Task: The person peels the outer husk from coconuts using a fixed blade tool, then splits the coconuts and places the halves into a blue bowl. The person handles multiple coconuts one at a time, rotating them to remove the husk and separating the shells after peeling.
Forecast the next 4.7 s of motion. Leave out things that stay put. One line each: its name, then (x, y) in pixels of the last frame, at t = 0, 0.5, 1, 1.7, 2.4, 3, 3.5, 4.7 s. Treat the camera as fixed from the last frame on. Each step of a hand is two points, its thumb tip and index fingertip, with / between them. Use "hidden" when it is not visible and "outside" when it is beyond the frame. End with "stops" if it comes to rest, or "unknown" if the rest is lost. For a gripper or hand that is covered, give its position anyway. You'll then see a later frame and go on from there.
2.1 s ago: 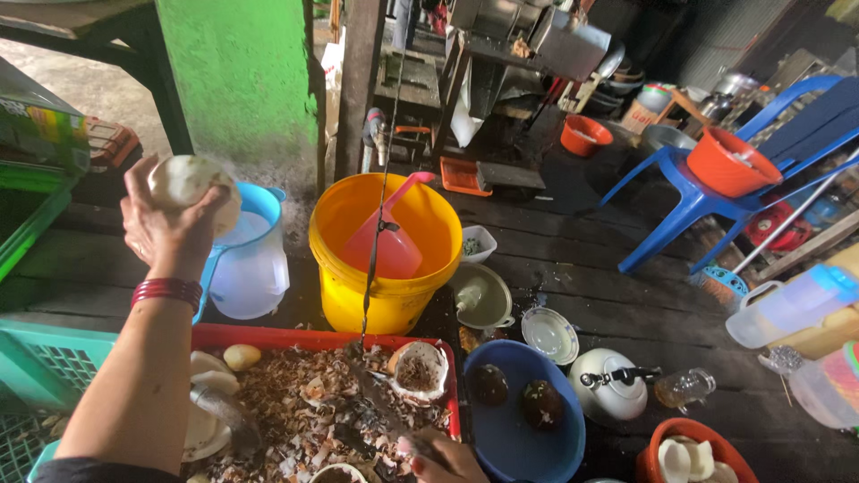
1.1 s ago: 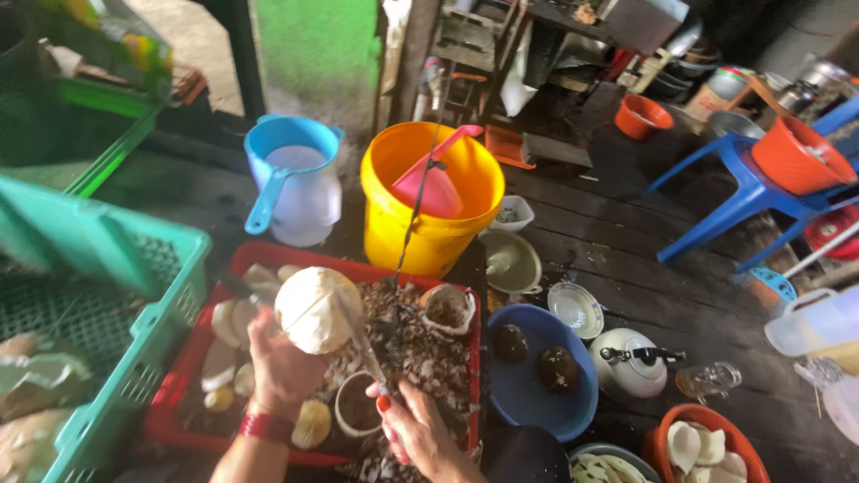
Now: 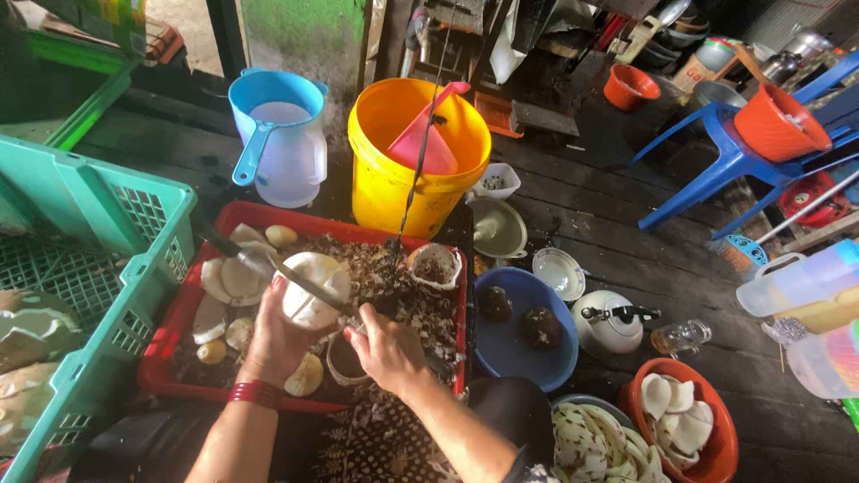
white peeled coconut: (311, 290) (317, 294) (324, 283) (367, 323) (407, 335) (525, 337) (525, 371) (577, 403)
white coconut half: hidden hidden hidden hidden (388, 337) (455, 316) (534, 334) (571, 397)
knife with wooden handle: (322, 295) (369, 299) (365, 298) (372, 306) stops
left hand: (277, 287)/(301, 273) (320, 318)/(290, 260) (345, 319)/(281, 258) (368, 330)/(364, 299) (367, 313)/(383, 292) (435, 338)/(461, 304) (529, 348)/(521, 316) (571, 381)/(562, 353)
right hand: (355, 329)/(363, 327) (380, 333)/(385, 349) (374, 333)/(389, 343) (392, 327)/(370, 291) (426, 341)/(406, 320) (526, 350)/(521, 315) (528, 368)/(533, 361) (577, 410)/(574, 392)

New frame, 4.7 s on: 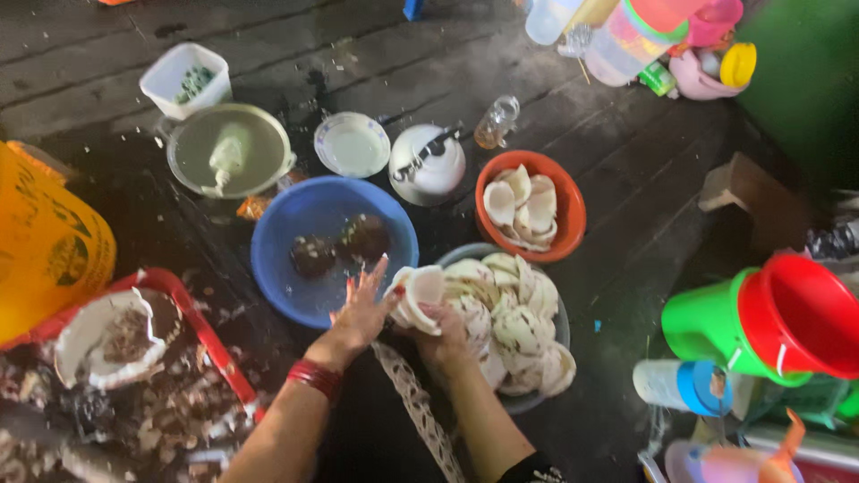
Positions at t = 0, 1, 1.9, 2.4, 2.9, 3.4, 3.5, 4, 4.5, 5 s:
white peeled coconut: (419, 298) (511, 312) (503, 299) stops
white coconut half: (405, 303) (503, 316) (500, 306) stops
knife with wooden handle: (60, 459) (60, 459) (60, 459) (60, 459) (36, 443) (3, 433) stops
broken brown coconut: outside outside outside outside outside outside outside outside outside (119, 450)
left hand: (395, 289)/(377, 259) outside outside outside outside outside outside outside outside outside
right hand: (423, 305)/(415, 283) (513, 296)/(480, 280) (280, 338)/(251, 316) outside (141, 465)/(84, 470) (187, 433)/(147, 436) (211, 424)/(156, 418) (188, 426)/(134, 403) outside (168, 410)/(135, 380)

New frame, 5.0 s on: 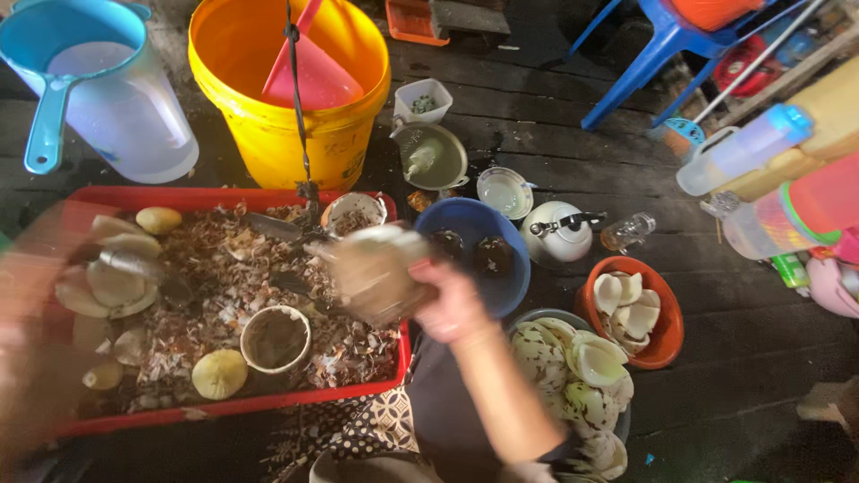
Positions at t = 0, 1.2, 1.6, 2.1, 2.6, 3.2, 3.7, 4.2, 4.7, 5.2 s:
knife with wooden handle: (293, 235) (293, 235) (293, 235) (293, 235) (292, 217) (273, 241) (170, 286) (313, 277) (344, 276) (290, 317)
broken brown coconut: (380, 274) (449, 289) stops
whole tan coconut: hidden outside (263, 304) (274, 314) (262, 314) (256, 336) (256, 336) (264, 313) (273, 305) (273, 309)
left hand: (191, 295)/(131, 211) outside (276, 334)/(239, 271) (297, 353)/(222, 279) (282, 356)/(238, 274) (254, 280)/(219, 239) (224, 259)/(227, 249) (307, 320)/(208, 301) (310, 336)/(231, 269) (309, 347)/(236, 269)
right hand: (420, 269)/(399, 242) (281, 317)/(263, 276) (301, 319)/(306, 260) (353, 244)/(319, 219) (337, 250)/(297, 215) (347, 290)/(332, 237) (382, 292)/(382, 255) (309, 263)/(288, 241) (341, 271)/(339, 239) (301, 325)/(315, 253)

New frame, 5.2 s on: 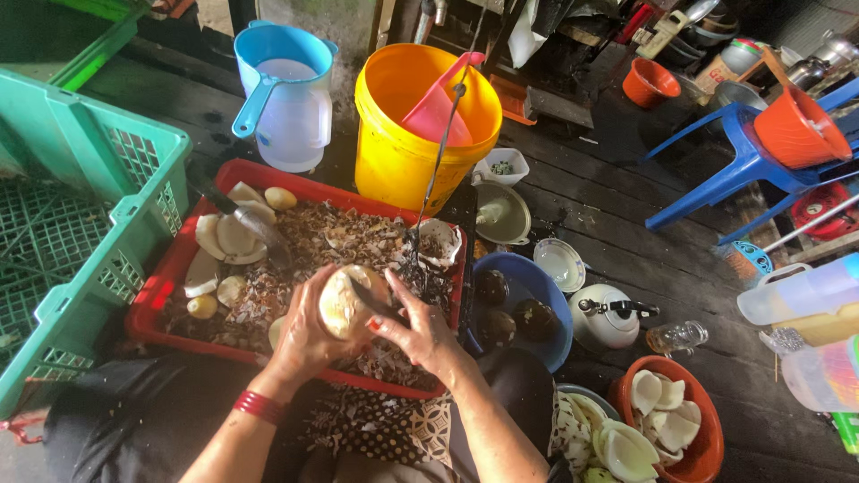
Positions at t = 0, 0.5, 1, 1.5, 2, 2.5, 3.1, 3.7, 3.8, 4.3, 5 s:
knife with wooden handle: (380, 306) (354, 313) (351, 318) (359, 319) (375, 307) (377, 277) (373, 278) (374, 314) (375, 309) (380, 314) (404, 303)
left hand: (369, 345)/(328, 264) (359, 346)/(335, 265) (361, 338)/(332, 261) (358, 347)/(337, 264) (363, 345)/(342, 263) (371, 339)/(349, 267) (365, 348)/(341, 269) (361, 341)/(348, 263) (358, 339)/(347, 261) (368, 336)/(344, 266) (371, 349)/(339, 273)
right hand: (371, 322)/(392, 266) (353, 335)/(380, 268) (348, 333)/(382, 262) (351, 342)/(381, 268) (357, 330)/(383, 264) (370, 284)/(383, 267) (369, 293)/(383, 283) (358, 336)/(385, 275) (358, 331)/(386, 273) (363, 323)/(390, 269) (375, 311)/(391, 271)

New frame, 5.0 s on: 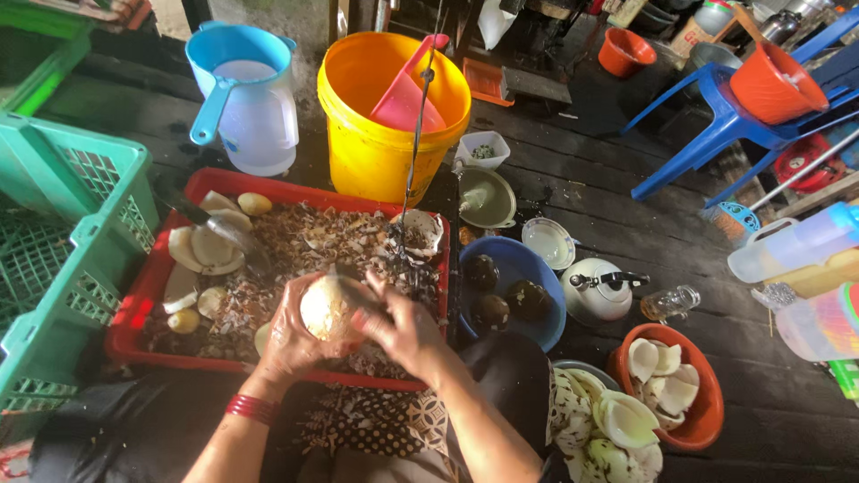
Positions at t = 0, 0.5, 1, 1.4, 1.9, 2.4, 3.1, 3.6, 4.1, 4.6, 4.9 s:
knife with wooden handle: (368, 303) (349, 321) (345, 319) (350, 273) (346, 318) (343, 316) (344, 328) (351, 338) (345, 335) (384, 322) (349, 311)
right hand: (357, 311)/(372, 269) (344, 330)/(370, 275) (341, 332)/(373, 274) (349, 288)/(365, 281) (343, 331)/(369, 269) (339, 323)/(368, 270) (338, 343)/(370, 277) (338, 351)/(368, 278) (341, 342)/(372, 276) (368, 298)/(371, 286) (349, 319)/(366, 276)

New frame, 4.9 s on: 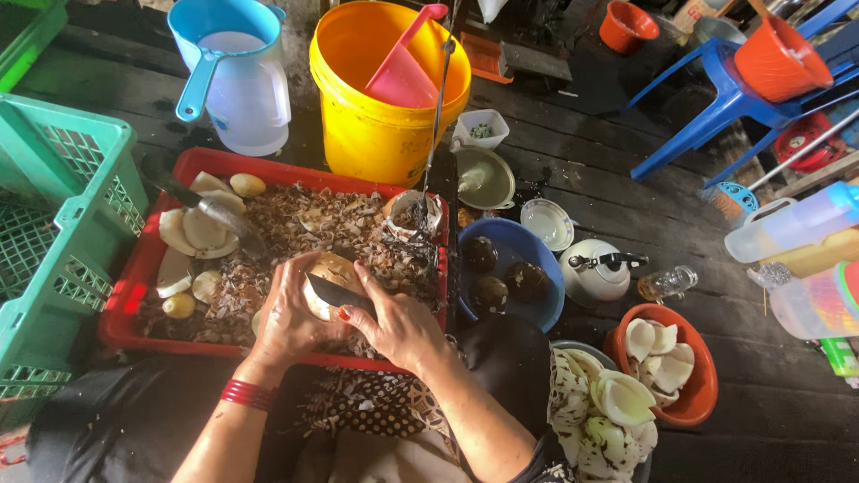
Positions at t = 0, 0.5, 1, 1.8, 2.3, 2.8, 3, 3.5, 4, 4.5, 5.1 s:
knife with wooden handle: (348, 298) (346, 291) (397, 341) (403, 348) (401, 342) (343, 299) (359, 268) (350, 267) (343, 299) (399, 333) (363, 294)
left hand: (358, 324)/(316, 254) (354, 327)/(315, 250) (339, 339)/(326, 252) (351, 334)/(324, 249) (354, 325)/(320, 252) (349, 336)/(322, 252) (353, 338)/(326, 252) (354, 337)/(325, 256) (353, 330)/(315, 251) (363, 341)/(307, 260) (357, 335)/(318, 259)
right hand: (348, 307)/(365, 263) (345, 308)/(374, 262) (364, 277)/(363, 275) (360, 280)/(359, 265) (358, 263)/(358, 260) (343, 311)/(373, 265) (352, 269)/(363, 266) (349, 277)/(360, 266) (345, 299)/(369, 257) (395, 266)/(374, 288) (354, 304)/(381, 267)

